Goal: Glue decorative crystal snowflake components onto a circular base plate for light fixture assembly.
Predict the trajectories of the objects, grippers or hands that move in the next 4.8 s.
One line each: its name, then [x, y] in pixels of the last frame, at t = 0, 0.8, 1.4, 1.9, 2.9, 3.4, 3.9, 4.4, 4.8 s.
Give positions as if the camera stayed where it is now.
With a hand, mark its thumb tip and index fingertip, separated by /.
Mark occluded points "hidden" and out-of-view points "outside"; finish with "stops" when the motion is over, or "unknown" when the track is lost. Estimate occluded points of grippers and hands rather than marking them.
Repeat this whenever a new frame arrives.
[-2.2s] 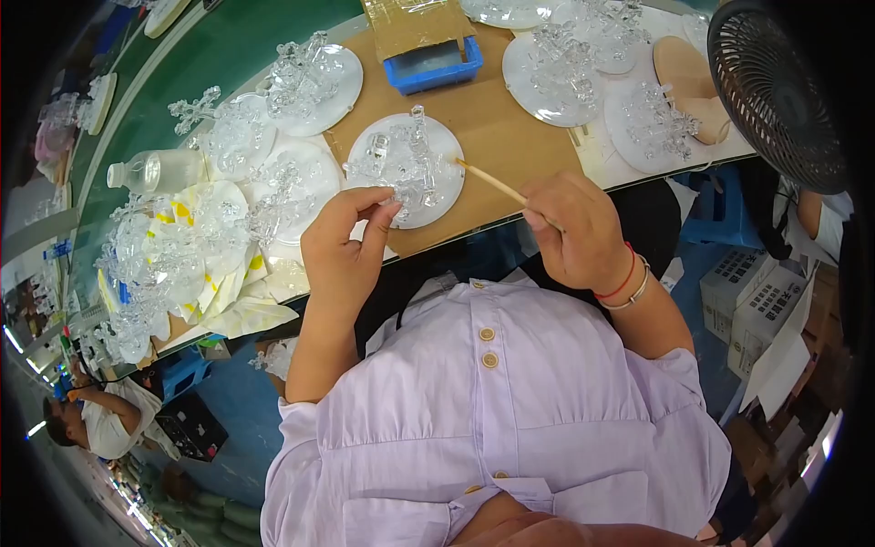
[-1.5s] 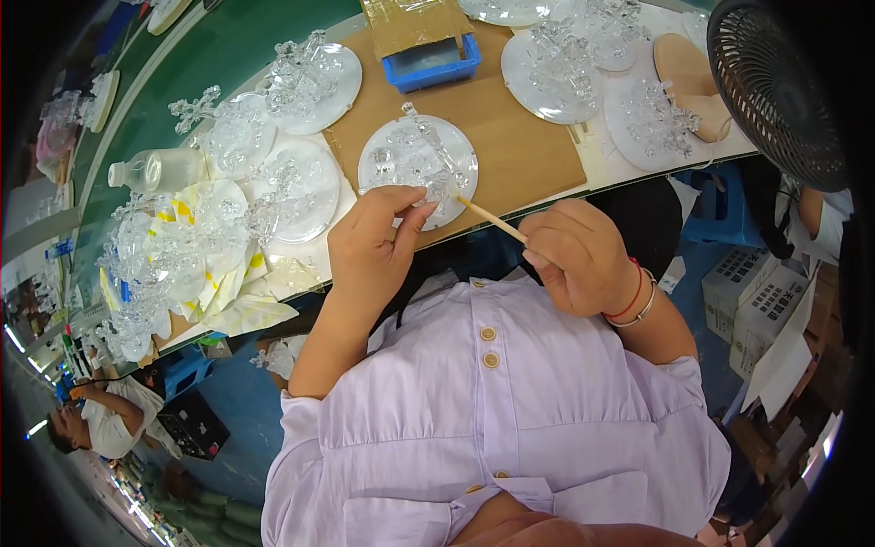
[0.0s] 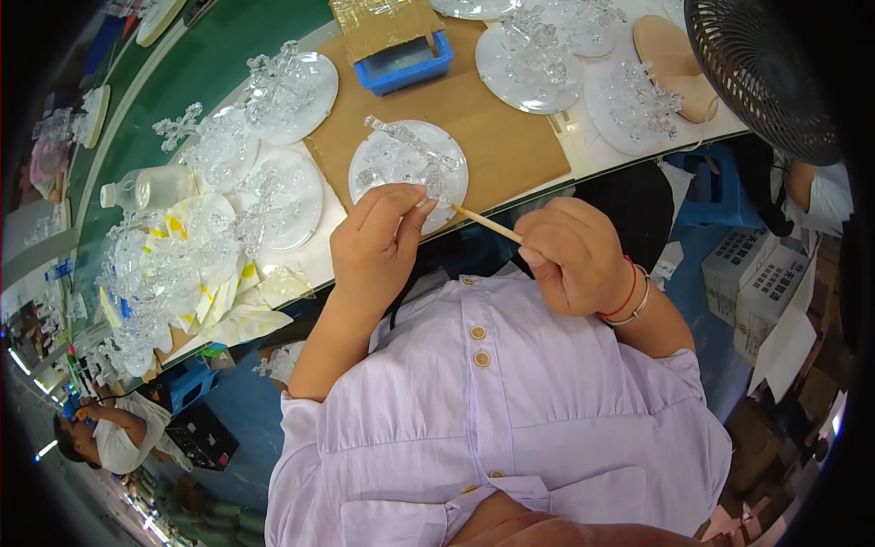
crystal cross ornament on round white base: [407, 171] [410, 173] [423, 178] [347, 55] outside stops
crystal cross ornament on round white base: [291, 94] [291, 94] [291, 94] [291, 94] [291, 94] [306, 86] [237, 48] [372, 178] [377, 173]
wooden glue brush: [503, 231] [496, 166] [567, 193] [616, 185] [614, 152] [582, 147] [559, 157] [562, 157] [533, 137]
left hand: [426, 203]/[419, 191] [423, 203]/[415, 194] [394, 169]/[389, 133] [148, 55]/[156, 21] [221, 60]/[264, 21] [271, 81]/[269, 79] [126, 82]/[129, 61] [291, 165]/[288, 149] [318, 143]/[316, 124]
right hand: [527, 244]/[529, 243] [514, 174]/[515, 166] [611, 214]/[614, 198] [698, 224]/[689, 203] [661, 242]/[663, 209] [616, 227]/[611, 212] [590, 232]/[607, 227] [601, 253]/[605, 229] [599, 208]/[596, 179]

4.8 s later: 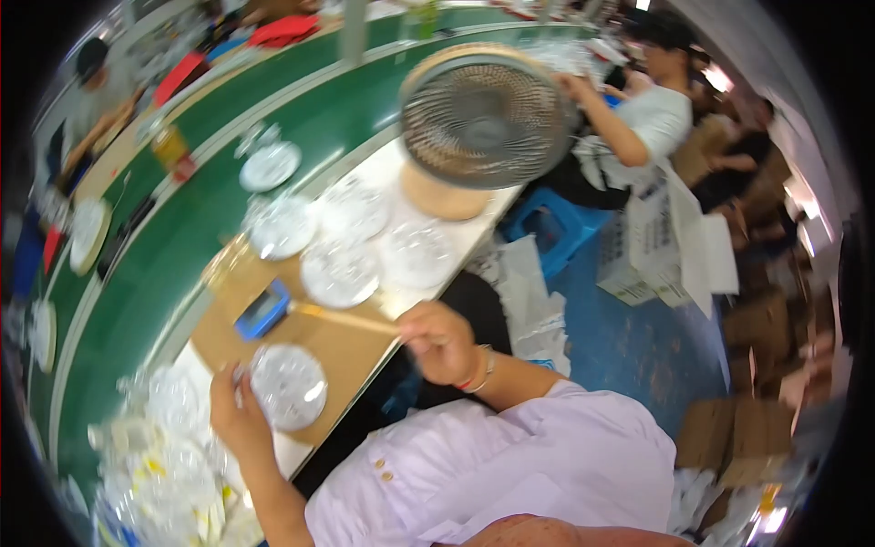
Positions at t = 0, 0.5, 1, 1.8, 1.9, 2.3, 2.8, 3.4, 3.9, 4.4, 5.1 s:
wooden glue brush: [358, 323] [299, 295] [269, 296] [247, 294] [242, 291] [239, 291] [232, 294] [224, 292] stops
wooden glue brush: [260, 259] [260, 259] [260, 259] [260, 259] [260, 259] [260, 259] [260, 259] [272, 257] [276, 252] [275, 272] [324, 256]
left hand: [240, 376]/[234, 363] [270, 386]/[246, 368] [295, 410]/[270, 390] [300, 408]/[283, 392] [302, 408]/[285, 392] [304, 406]/[287, 390] [302, 406]/[292, 391] [302, 406]/[296, 392] [299, 405]/[295, 393] [297, 405]/[294, 393] [293, 405]/[283, 391]
right hand: [412, 342]/[402, 326] [322, 284]/[320, 276] [283, 287]/[284, 279] [248, 277]/[255, 272] [239, 275]/[248, 269] [237, 276]/[244, 271] [218, 274]/[227, 264] [239, 232]/[258, 224] [253, 208]/[274, 213] [261, 249]/[269, 247] [352, 234]/[346, 238]

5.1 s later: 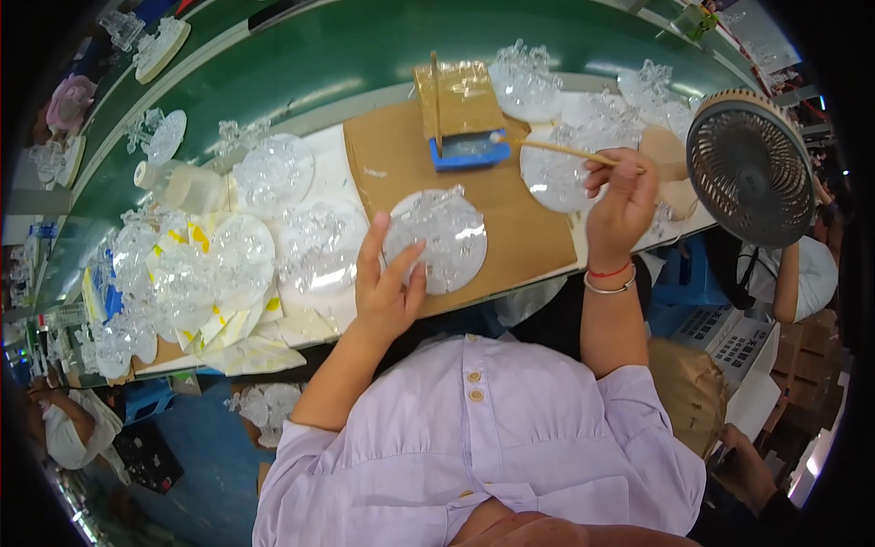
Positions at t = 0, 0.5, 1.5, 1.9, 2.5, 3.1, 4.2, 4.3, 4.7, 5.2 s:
crystal cross ornament on round white base: [161, 137] [161, 137] [161, 137] [161, 137] [272, 71] [310, 59] [356, 149] stops
wooden glue brush: [563, 149] [553, 304] [486, 286] [488, 277] [494, 255] [496, 261] [442, 257] [437, 257] [425, 288] [422, 283]
left hand: [414, 264]/[420, 245] [403, 274]/[409, 254] [217, 209]/[209, 170] [228, 74]/[228, 44] [256, 65]/[262, 32] [279, 21]/[288, 20] [367, 324]/[371, 308] [380, 321]/[383, 306] [413, 312]/[417, 293] [413, 308]/[418, 290]
right hand: [625, 159]/[606, 154] [584, 332]/[584, 308] [485, 318]/[494, 311] [498, 298]/[500, 293] [525, 271]/[520, 263] [521, 277]/[518, 270] [466, 257]/[465, 250] [460, 258]/[460, 249] [439, 331]/[448, 319] [434, 321]/[443, 305]

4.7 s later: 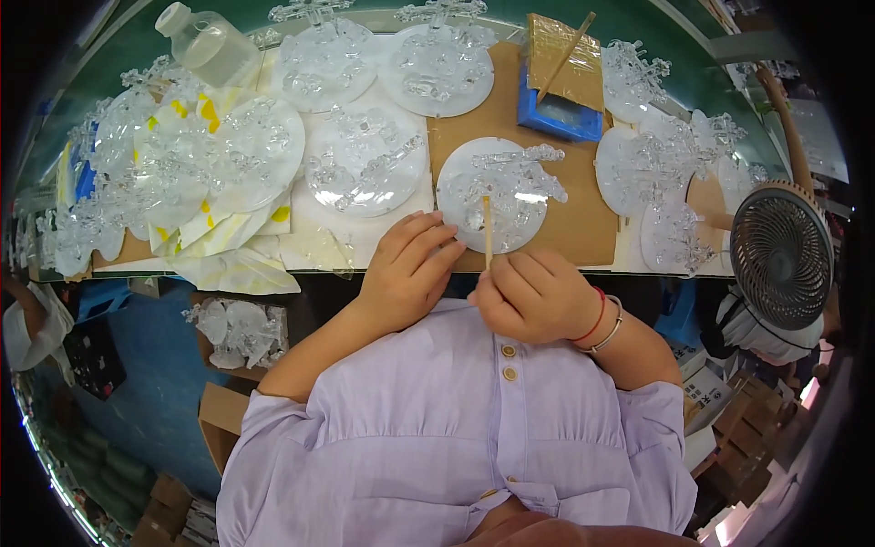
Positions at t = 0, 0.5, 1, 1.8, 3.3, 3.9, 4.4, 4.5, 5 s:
wooden glue brush: [488, 243] [496, 239] [530, 188] [561, 208] [595, 220] [600, 218] [602, 246] [599, 245] [598, 252]
left hand: [444, 262]/[459, 244] [443, 257]/[459, 240] [439, 257]/[456, 242] [437, 256]/[453, 243] [430, 253]/[448, 242] [423, 250]/[442, 240] [422, 246]/[441, 239] stops
right hand: [479, 293]/[496, 283] [484, 283]/[504, 269] [520, 191]/[541, 185] [566, 214]/[582, 214] [603, 224]/[608, 220] [604, 230]/[612, 223] [607, 263]/[613, 257] [605, 263]/[610, 257] [606, 270]/[609, 264]

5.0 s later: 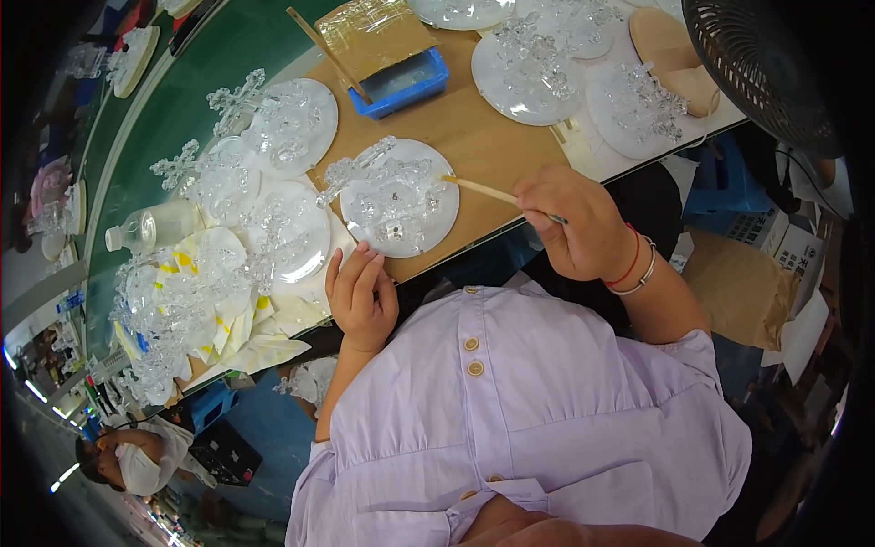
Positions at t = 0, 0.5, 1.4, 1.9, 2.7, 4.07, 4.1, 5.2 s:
crystal cross ornament on round white base: [396, 196] [397, 196] [401, 192] [417, 187] [414, 187] [398, 197] stops
wooden glue brush: [505, 198] [504, 223] [485, 242] [528, 214] [514, 245] [443, 55] [435, 55] [522, 171]
left hand: [375, 268]/[380, 257] [407, 258]/[397, 239] [413, 236]/[414, 230] [399, 229]/[400, 217] [353, 210]/[336, 178] [360, 231]/[347, 205] [363, 232]/[349, 205] [352, 228]/[340, 196]
right hand: [531, 210]/[524, 204] [526, 235]/[524, 229] [509, 263]/[506, 258] [547, 226]/[547, 220] [534, 253]/[533, 248] [440, 51]/[454, 36] [424, 50]/[438, 36] [547, 161]/[548, 156]

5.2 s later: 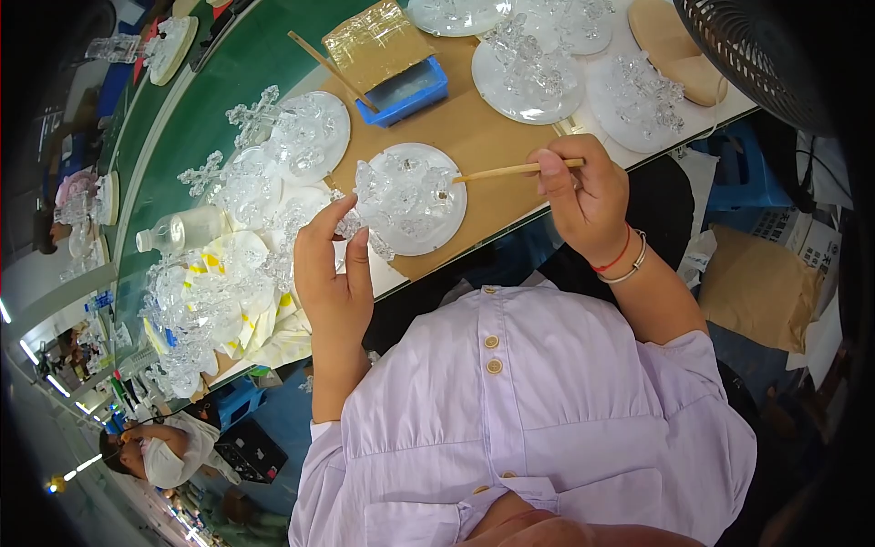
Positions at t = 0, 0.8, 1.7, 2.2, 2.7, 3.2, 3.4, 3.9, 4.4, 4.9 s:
crystal cross ornament on round white base: [409, 198] [406, 200] [413, 201] [424, 204] [431, 200] [444, 193] [444, 192] [452, 195] [445, 201] [442, 196]
wooden glue brush: [518, 170] [510, 174] [517, 225] [522, 223] [528, 221] [546, 197] [543, 217] [524, 243] [546, 210] [530, 217]
left hand: [362, 228]/[350, 200] [365, 224]/[353, 198] [381, 222]/[363, 200] [404, 238]/[381, 212] [409, 232]/[398, 212] [433, 223]/[421, 206] [425, 225]/[411, 205] [451, 226]/[439, 216] [450, 228]/[434, 223] [456, 208]/[436, 208]
right hand: [542, 158]/[544, 153] [526, 169]/[531, 160] [528, 225]/[532, 224] [539, 223]/[546, 221] [547, 221]/[550, 216] [564, 199]/[570, 197] [561, 220]/[565, 219] [539, 249]/[543, 244] [564, 207]/[570, 206] [550, 219]/[555, 218]

